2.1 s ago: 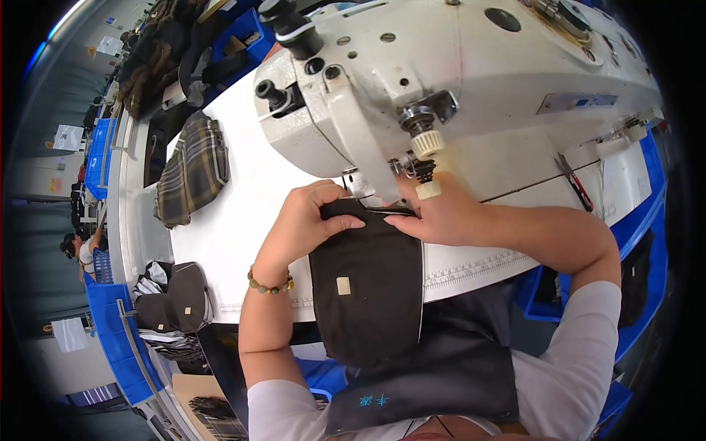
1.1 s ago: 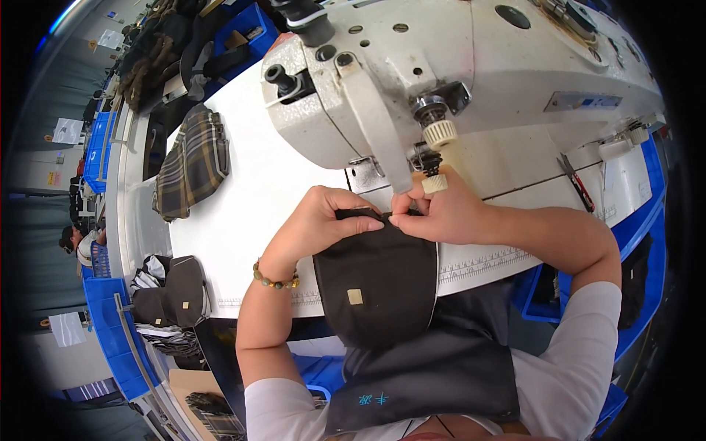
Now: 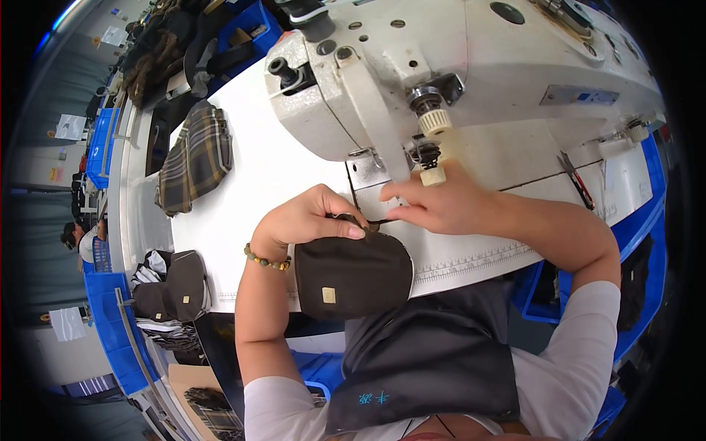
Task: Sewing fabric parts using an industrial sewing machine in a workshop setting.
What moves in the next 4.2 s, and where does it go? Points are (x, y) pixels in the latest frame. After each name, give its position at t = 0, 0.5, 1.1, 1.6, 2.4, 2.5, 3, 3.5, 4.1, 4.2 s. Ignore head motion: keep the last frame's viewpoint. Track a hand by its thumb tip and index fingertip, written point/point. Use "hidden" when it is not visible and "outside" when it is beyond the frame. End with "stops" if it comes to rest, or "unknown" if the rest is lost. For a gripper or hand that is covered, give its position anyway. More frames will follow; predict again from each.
dark fabric panel with small label: (353, 273) (333, 237) (285, 191) (287, 189) (287, 175) (286, 173) (287, 187) (326, 211) (344, 225) (344, 225)
left hand: (361, 235)/(366, 228) (351, 165)/(340, 148) (376, 166)/(355, 174) (378, 164)/(362, 167) (370, 194)/(381, 182) (370, 191)/(380, 178) (369, 186)/(378, 169) (391, 227)/(384, 183) (385, 301)/(381, 285) (384, 301)/(381, 286)
right hand: (395, 213)/(397, 206) (404, 219)/(405, 213) (411, 194)/(404, 187) (417, 198)/(416, 194) (418, 206)/(405, 190) (418, 204)/(403, 187) (416, 200)/(402, 184) (423, 205)/(424, 201) (419, 214)/(424, 211) (418, 221)/(421, 217)

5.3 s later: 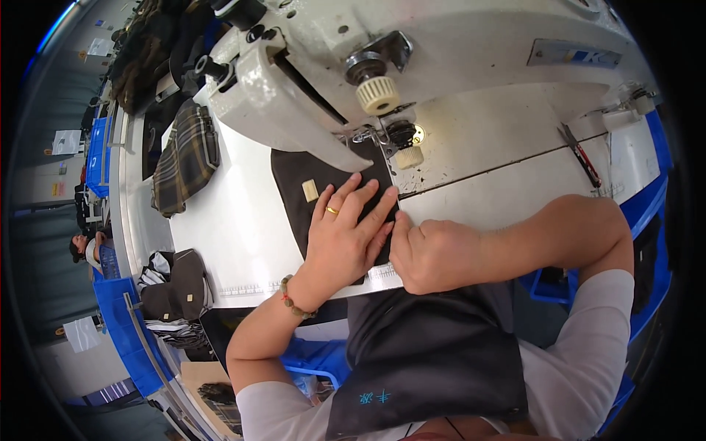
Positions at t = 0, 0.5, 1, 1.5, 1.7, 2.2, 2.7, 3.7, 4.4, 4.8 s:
dark fabric panel with small label: (325, 193) (295, 177) (300, 168) (290, 163) (283, 164) (300, 200) (300, 193) (627, 268) (653, 309) hidden
left hand: (386, 226)/(395, 192) (373, 179)/(373, 167) (367, 197)/(376, 182) (363, 177)/(367, 163) (363, 178)/(366, 162) (398, 196)/(390, 170) (395, 191)/(389, 166) (368, 262)/(371, 249) (384, 256)/(377, 236) (239, 200)/(231, 186)
right hand: (412, 251)/(409, 233) (409, 214)/(404, 196) (413, 208)/(406, 185) (415, 202)/(405, 187) (414, 192)/(415, 184) (416, 159)/(420, 158) (413, 160)/(419, 159) (638, 315)/(646, 305) (501, 192)/(520, 193) (364, 221)/(389, 210)

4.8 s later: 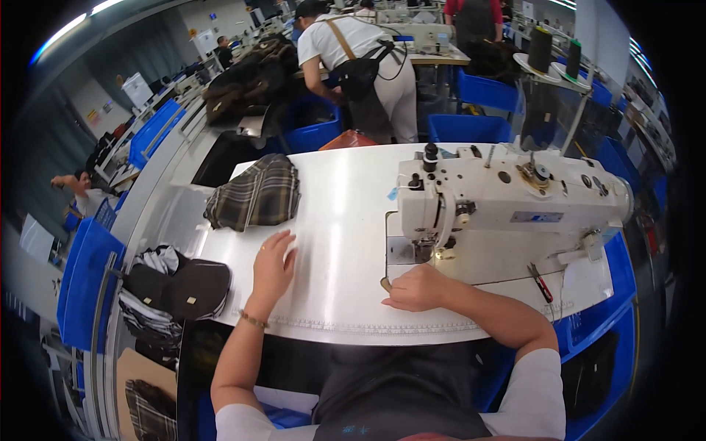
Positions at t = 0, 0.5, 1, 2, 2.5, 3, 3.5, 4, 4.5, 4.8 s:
plaid fabric panel: (256, 194) (252, 194) (254, 194) (332, 279) (329, 282) (338, 291) (336, 295) (350, 294) (382, 272) (366, 268)
dark fabric panel with small label: (199, 288) (199, 288) (199, 288) (199, 288) (199, 288) (199, 288) (190, 290) (305, 313) (337, 324) (340, 324)
left hand: (293, 252)/(293, 238) (275, 226)/(273, 212) (277, 223)/(266, 221) (369, 326)/(365, 292) (375, 336)/(370, 293) (249, 292)/(241, 285) (162, 285)/(165, 281) (306, 266)/(301, 272) (375, 281)/(370, 274) (346, 296)/(347, 284)
right hand: (386, 300)/(406, 296) (394, 299)/(411, 295) (391, 301)/(407, 295) (382, 289)/(387, 276) (385, 291)/(382, 286) (395, 286)/(395, 287) (393, 291)/(385, 288) (390, 290)/(380, 292) (386, 291)/(395, 288) (390, 300)/(396, 295)

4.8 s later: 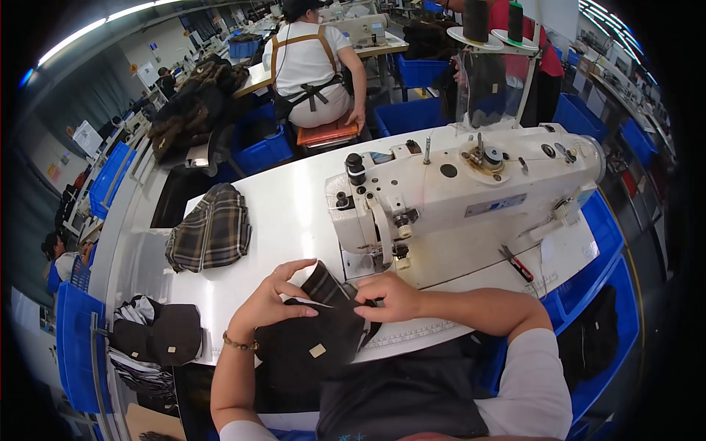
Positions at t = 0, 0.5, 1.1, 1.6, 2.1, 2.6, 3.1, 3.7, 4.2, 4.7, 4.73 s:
plaid fabric panel: (327, 287) (337, 306) (341, 289) (342, 289) (342, 291) (341, 290) (341, 291) (338, 291) (336, 283) hidden hidden
dark fabric panel with small label: (311, 347) (324, 355) (328, 342) (325, 343) (325, 343) (325, 343) (323, 343) (321, 344) (322, 337) (327, 340) (329, 342)
left hand: (314, 317)/(312, 304) (327, 327)/(327, 327) (337, 309)/(333, 310) (337, 310)/(329, 312) (337, 310)/(326, 313) (337, 311)/(326, 314) (335, 312)/(329, 312) (334, 311)/(330, 311) (330, 300)/(331, 301) stops
right hand: (358, 313)/(364, 307) (360, 320)/(368, 314) (361, 305)/(379, 300) (362, 305)/(381, 299) (364, 307)/(385, 299) (362, 307)/(382, 301) (363, 310)/(383, 301) (361, 309)/(381, 301) (362, 303)/(369, 297) (356, 317)/(349, 313) (355, 320)/(349, 317)

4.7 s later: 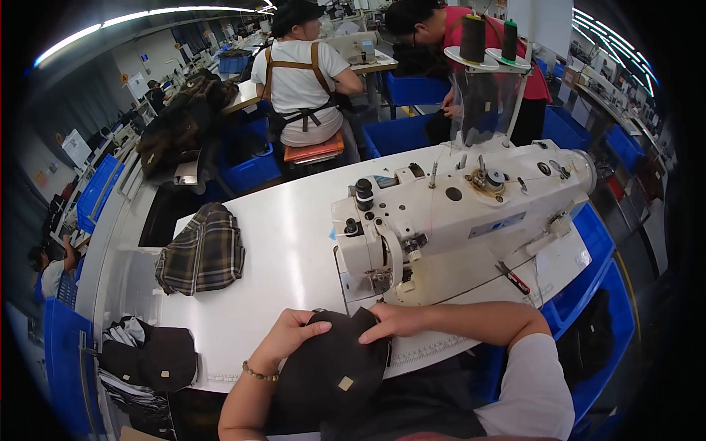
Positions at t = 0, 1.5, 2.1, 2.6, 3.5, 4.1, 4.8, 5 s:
left hand: (326, 326)/(330, 329) (335, 337)/(306, 333) (329, 332)/(318, 331) (327, 332)/(311, 332) stops
right hand: (357, 342)/(350, 339) (361, 326)/(373, 320) (357, 321)/(372, 316) (356, 328)/(373, 319) (356, 330)/(371, 323) stops

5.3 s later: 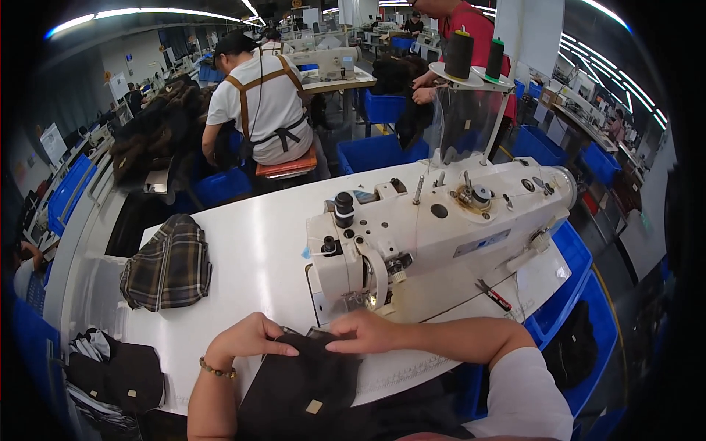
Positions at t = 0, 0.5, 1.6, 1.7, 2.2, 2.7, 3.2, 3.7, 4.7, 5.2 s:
dark fabric panel with small label: (300, 387) (306, 384) (316, 384) (316, 384) (316, 385) (317, 386) (316, 385) (316, 386) (315, 371) (324, 361)
left hand: (295, 353)/(263, 348) (305, 345)/(300, 340) (309, 349)/(295, 346) (310, 349)/(295, 346) (320, 348)/(319, 339) (316, 345)/(314, 343) (314, 344)/(310, 342) (314, 345)/(309, 345) (304, 347)/(296, 344) (304, 343)/(301, 341)
right hand: (331, 350)/(346, 343) (335, 345)/(347, 337) (334, 344)/(352, 339) (334, 344)/(352, 339) (333, 350)/(349, 342) (330, 347)/(341, 342) (328, 347)/(340, 342) (328, 346)/(339, 342) (314, 347)/(325, 339) (313, 343)/(322, 336)

